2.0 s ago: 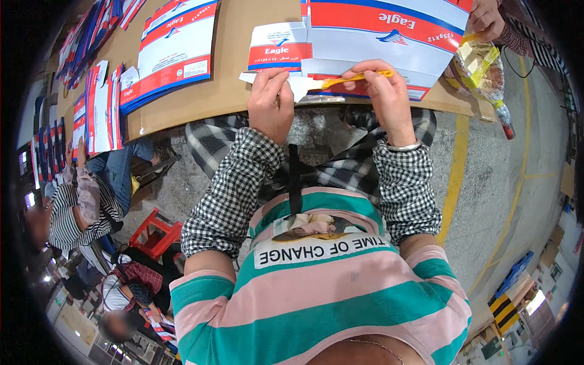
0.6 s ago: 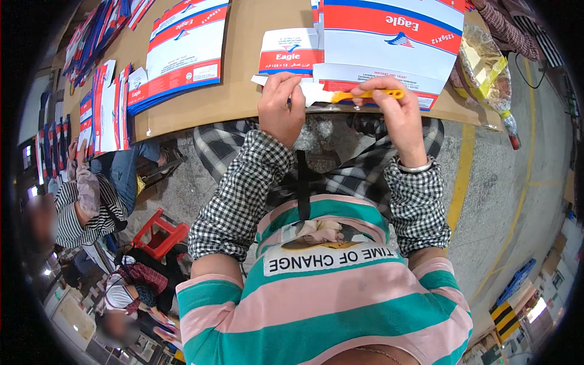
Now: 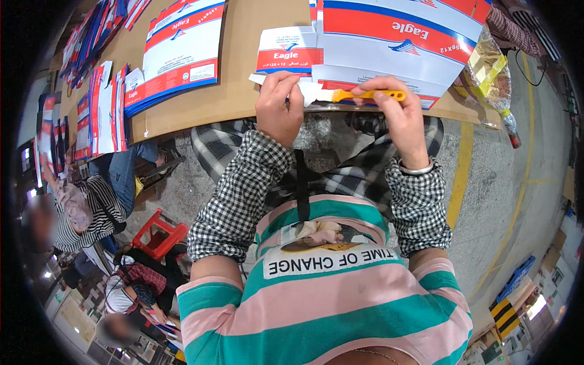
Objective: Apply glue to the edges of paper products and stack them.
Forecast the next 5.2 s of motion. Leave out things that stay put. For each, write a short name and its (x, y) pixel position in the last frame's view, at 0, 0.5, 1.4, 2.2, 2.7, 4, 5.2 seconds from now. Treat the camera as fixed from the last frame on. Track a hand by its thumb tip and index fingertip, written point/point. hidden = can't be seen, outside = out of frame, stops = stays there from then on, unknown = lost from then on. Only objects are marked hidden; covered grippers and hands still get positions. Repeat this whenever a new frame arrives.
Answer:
yellow glue brush: (360, 95) (351, 90) (351, 94) (421, 99) (349, 88) (349, 84) (416, 115)
flat red, white and blue Eagle carton: (385, 55) (378, 45) (385, 52) (368, 53) stops
left hand: (295, 86)/(297, 78) (294, 83)/(296, 75) (294, 83)/(297, 76) (287, 74)/(288, 71) (290, 77)/(291, 73) (291, 79)/(291, 74) (320, 116)/(326, 124)
right hand: (376, 90)/(363, 83) (371, 89)/(357, 83) (371, 91)/(356, 85) (441, 108)/(427, 95) (361, 90)/(353, 86) (361, 80)/(353, 80) (447, 108)/(433, 108)

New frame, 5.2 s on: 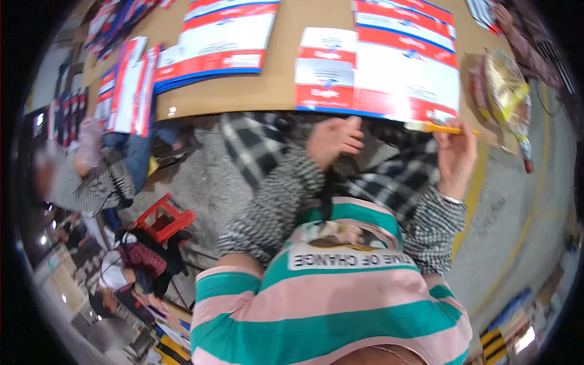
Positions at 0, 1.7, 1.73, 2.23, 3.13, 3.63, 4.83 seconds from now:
yellow glue brush: (442, 129) (462, 132) (461, 132) (467, 140) (466, 140) (437, 123) (530, 115)
flat red, white and blue Eagle carton: (403, 68) (229, 28) stops
left hand: (353, 118)/(356, 127) (190, 56)/(189, 67) (193, 54)/(189, 64) unknown
right hand: (470, 126)/(457, 124) (504, 136)/(487, 138) (504, 138)/(487, 138) (506, 144)/(490, 145) (500, 142)/(487, 143) (466, 112)/(453, 97) (545, 129)/(537, 119)

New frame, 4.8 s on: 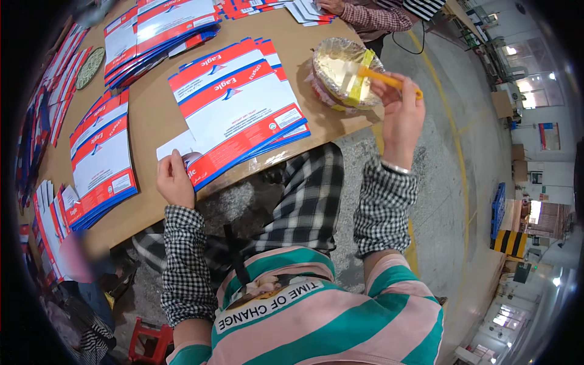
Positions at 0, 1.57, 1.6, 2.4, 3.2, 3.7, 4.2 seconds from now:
yellow glue brush: (383, 78) (358, 52) (358, 51) (226, 130) (226, 132) (227, 134) (225, 136)
left hand: (176, 152)/(180, 157) (176, 156)/(177, 158) (176, 156)/(176, 158) (183, 172)/(180, 166) stops
right hand: (406, 79)/(393, 76) (369, 43)/(365, 48) (371, 43)/(367, 48) (240, 105)/(233, 109) (234, 111)/(228, 114) (235, 113)/(227, 115) (231, 117)/(223, 120)

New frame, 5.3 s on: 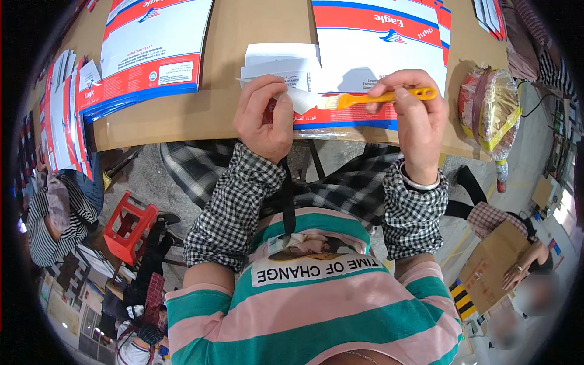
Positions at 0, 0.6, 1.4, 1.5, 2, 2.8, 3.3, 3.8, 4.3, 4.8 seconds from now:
yellow glue brush: (376, 98) (381, 97) (366, 76) (365, 76) (369, 79) (416, 103) (431, 164) (438, 178) (461, 204) (457, 209)
flat red, white and blue Eagle carton: (378, 55) (379, 55) (378, 55) (377, 54) (378, 55) (378, 53) (377, 46) (377, 44) (350, 79) (145, 14)
left hand: (284, 96)/(283, 86) (282, 96)/(284, 86) (280, 100)/(282, 88) (280, 101)/(282, 89) (280, 98)/(282, 88) (283, 87)/(283, 77) (283, 58)/(266, 44) (343, 97)/(351, 140) (288, 136)/(306, 136) (104, 85)/(114, 79)
right hand: (394, 90)/(383, 81) (400, 91)/(389, 82) (394, 58)/(380, 58) (390, 57)/(377, 58) (395, 57)/(380, 60) (451, 95)/(436, 89) (468, 167)/(456, 157) (473, 181)/(463, 174) (495, 211)/(486, 200) (497, 215)/(486, 207)

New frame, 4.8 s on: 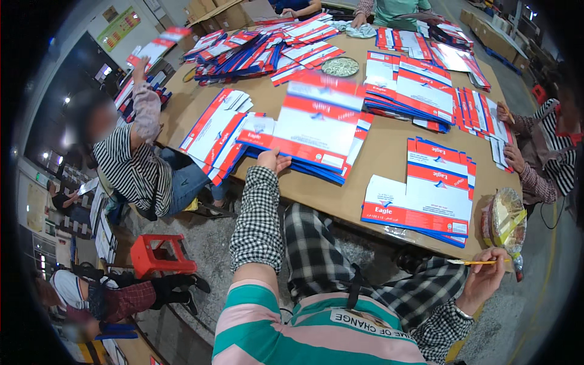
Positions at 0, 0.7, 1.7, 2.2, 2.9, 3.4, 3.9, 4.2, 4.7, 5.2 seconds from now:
yellow glue brush: (476, 262) (473, 256) (473, 265) (499, 251) (510, 206) (518, 211) (442, 210) (427, 204) stops
flat red, white and blue Eagle carton: (315, 124) (319, 135) stops
left hand: (276, 143)/(281, 147) (277, 142)/(279, 148) (387, 220)/(384, 181) (378, 205)/(381, 191) (374, 206)/(377, 195) (374, 196)/(373, 189) (386, 194)/(382, 198) (382, 204)/(382, 200) stops
right hand: (504, 256)/(494, 253) (501, 249)/(492, 245) (499, 262)/(491, 255) (518, 256)/(513, 252) (519, 197)/(514, 200) (532, 210)/(526, 210) (463, 206)/(453, 205) (445, 198)/(437, 199) (439, 195)/(431, 196) (438, 195)/(432, 196)

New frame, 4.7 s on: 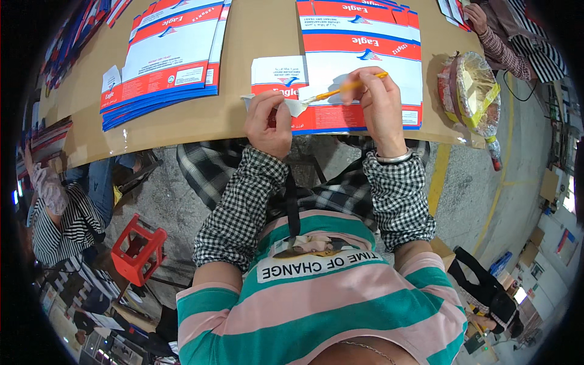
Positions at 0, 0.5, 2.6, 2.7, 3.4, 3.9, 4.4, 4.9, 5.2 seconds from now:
yellow glue brush: (342, 89) (342, 87) (343, 93) (344, 93) (357, 94) (407, 121) (419, 136) (430, 137) (459, 154)
flat red, white and blue Eagle carton: (360, 70) (358, 74) (353, 75) (353, 74) (353, 77) (361, 81) (366, 85) (361, 81) (298, 114)
left hand: (283, 104)/(280, 98) (284, 105)/(282, 99) (283, 103)/(281, 96) (282, 103)/(281, 96) (282, 102)/(281, 96) (282, 88)/(273, 73) (308, 142)/(306, 142) (315, 119)/(323, 132) (265, 119)/(281, 116)
right hand: (366, 72)/(353, 74) (365, 72)/(355, 74) (363, 79)/(349, 79) (363, 79)/(349, 79) (373, 83)/(362, 81) (436, 117)/(425, 109) (449, 138)/(438, 128) (463, 145)/(454, 130) (487, 171)/(479, 155)

